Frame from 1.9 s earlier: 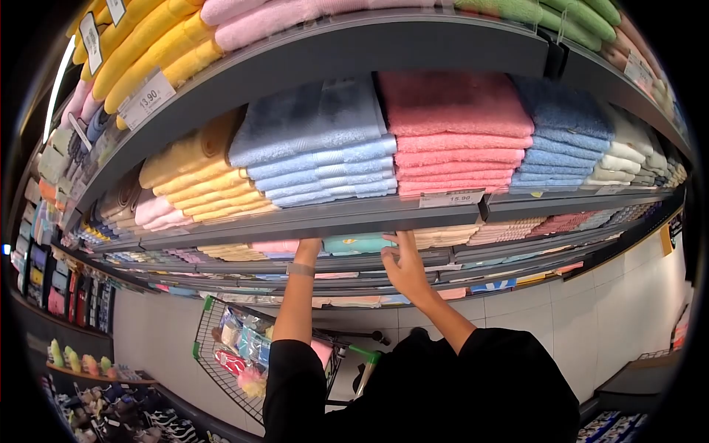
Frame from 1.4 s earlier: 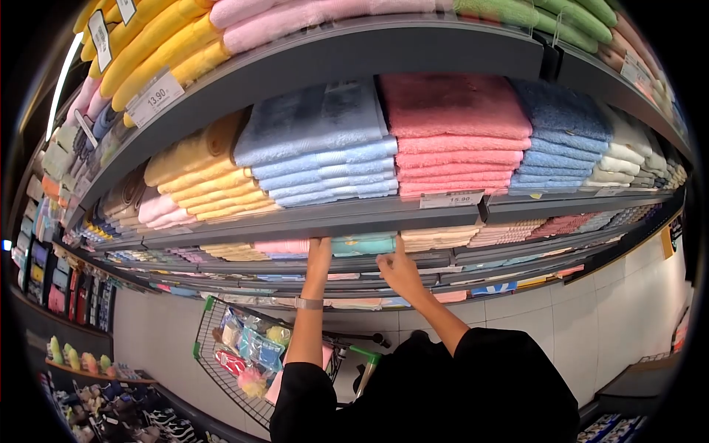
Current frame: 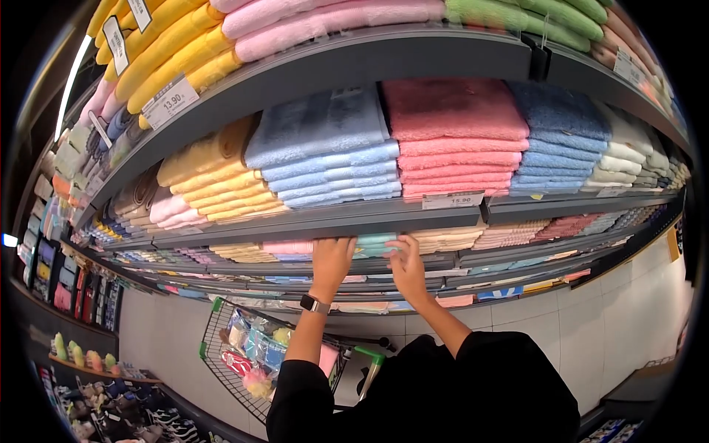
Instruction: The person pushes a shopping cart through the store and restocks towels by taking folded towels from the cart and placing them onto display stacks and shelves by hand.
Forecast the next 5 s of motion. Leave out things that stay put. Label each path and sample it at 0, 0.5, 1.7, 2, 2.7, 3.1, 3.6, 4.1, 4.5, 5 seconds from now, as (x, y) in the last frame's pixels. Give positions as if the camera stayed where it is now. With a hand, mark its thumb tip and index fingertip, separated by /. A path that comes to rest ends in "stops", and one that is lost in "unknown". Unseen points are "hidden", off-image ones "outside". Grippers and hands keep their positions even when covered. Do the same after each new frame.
shopping cart with green trim: (266, 359) (266, 359) (266, 359) (266, 359) (260, 383) (260, 378) (281, 373) (282, 377) (257, 377) (233, 366)
folded pink towel: (329, 358) (329, 358) (329, 358) (329, 358) (329, 358) (329, 358) (329, 358) (329, 358) (329, 358) (300, 361)
left hand: (354, 243)/(350, 235) (356, 244)/(349, 236) (331, 282)/(319, 263) (319, 397)/(316, 393) (324, 439)/(310, 436) (325, 442)/(308, 439) (345, 438)/(328, 436) (328, 439)/(325, 436) (305, 386)/(310, 389) (300, 361)/(300, 352)
right hand: (392, 253)/(396, 239) (389, 252)/(388, 243) (383, 274)/(377, 273) (358, 353)/(350, 339) (363, 362)/(360, 354) (361, 368)/(359, 363) (378, 354)/(372, 345) (380, 348)/(373, 340) (353, 354)/(348, 345) (321, 363)/(316, 354)

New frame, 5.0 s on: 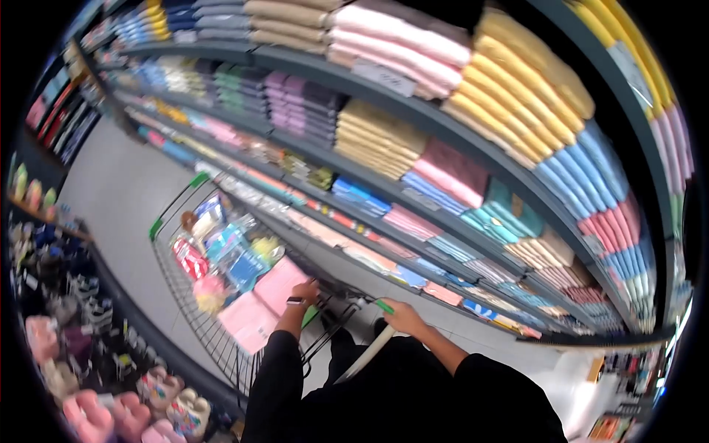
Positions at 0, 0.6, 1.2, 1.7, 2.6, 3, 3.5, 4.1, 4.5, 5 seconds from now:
folded pink towel: (281, 285) (283, 287) (388, 262) (447, 204) (440, 239) (450, 246) (450, 228) (450, 207) (447, 186) (454, 183)
left hand: (315, 293)/(317, 283) (277, 287)/(282, 275) (378, 308)/(379, 278) (460, 177)/(454, 168) (459, 254)/(465, 232) (459, 287)/(481, 274) (441, 235)/(438, 220) (447, 193)/(445, 182) (448, 165)/(446, 150) (451, 149)/(455, 143)
right hand: (385, 314)/(379, 300) (385, 300)/(384, 292) (440, 252)/(415, 250) (505, 203)/(491, 197) (491, 249)/(458, 259) (515, 235)/(489, 223) (512, 222)/(486, 207) (497, 209)/(490, 194) (499, 191)/(490, 182) (488, 188)/(486, 181)

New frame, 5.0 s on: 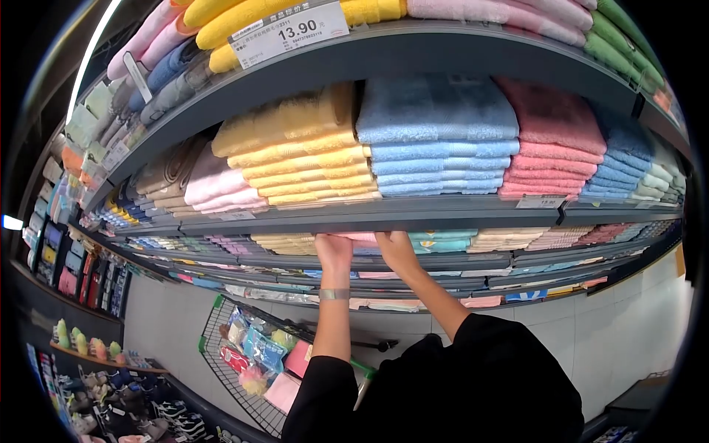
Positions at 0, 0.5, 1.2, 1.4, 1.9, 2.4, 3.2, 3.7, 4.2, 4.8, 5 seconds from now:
shopping cart with green trim: (269, 360) (269, 360) (269, 360) (269, 360) (269, 360) (260, 375) (239, 358) (258, 362) stops
pale pink towel with barcode sticker: (282, 392) (282, 392) (282, 392) (282, 392) (282, 392) (293, 394) (270, 373) (365, 349) (408, 345) (354, 348) (318, 349)
left hand: (325, 220)/(328, 210) (337, 231)/(339, 234) (338, 244)/(333, 230) (334, 250)/(333, 239) (282, 382)/(286, 379) (288, 406)/(287, 409) (256, 387)/(252, 375) (336, 355)/(329, 338) (370, 341)/(368, 323) (331, 361)/(328, 336) (285, 351)/(287, 328)
right hand: (377, 230)/(376, 222) (384, 246)/(384, 230) (385, 244)/(386, 236) (391, 242)/(397, 243) (355, 366)/(348, 355) (358, 372)/(346, 357) (351, 363)/(350, 351) (389, 346)/(381, 326) (430, 332)/(419, 321) (350, 339)/(352, 330) (320, 325)/(323, 320)

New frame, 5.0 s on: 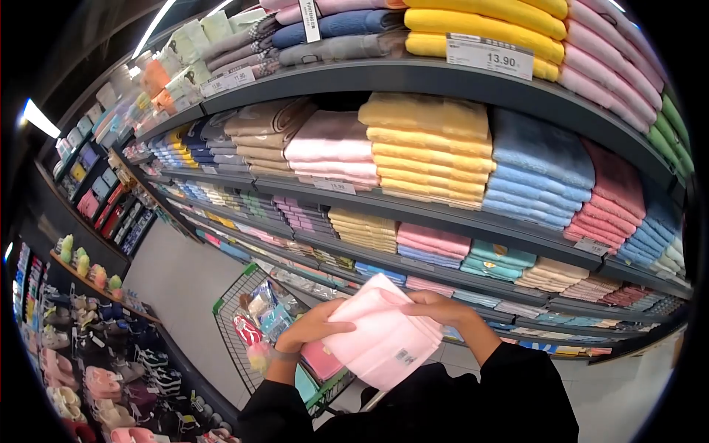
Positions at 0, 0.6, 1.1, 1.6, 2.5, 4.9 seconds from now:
pale pink towel with barcode sticker: (382, 333) (346, 259) (334, 242) (305, 138) (334, 129) (325, 129)
left hand: (355, 328)/(357, 307) (304, 271)/(309, 257) (288, 243)/(292, 225) (267, 133)/(273, 131) (308, 144)/(315, 125) unknown
right hand: (400, 308)/(392, 307) (376, 257)/(369, 249) (359, 228)/(352, 221) (328, 127)/(328, 119) (354, 182)/(366, 140) unknown

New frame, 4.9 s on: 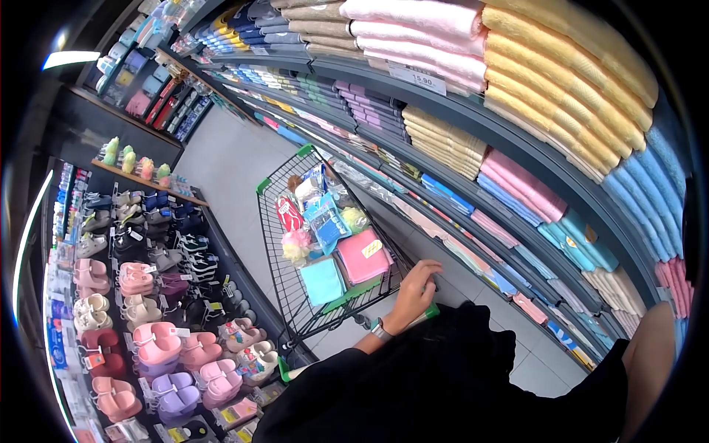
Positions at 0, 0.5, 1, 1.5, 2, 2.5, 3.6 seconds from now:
shopping cart with green trim: (330, 246) (330, 246) (328, 257) (307, 258) (307, 247) (293, 262) (284, 249)

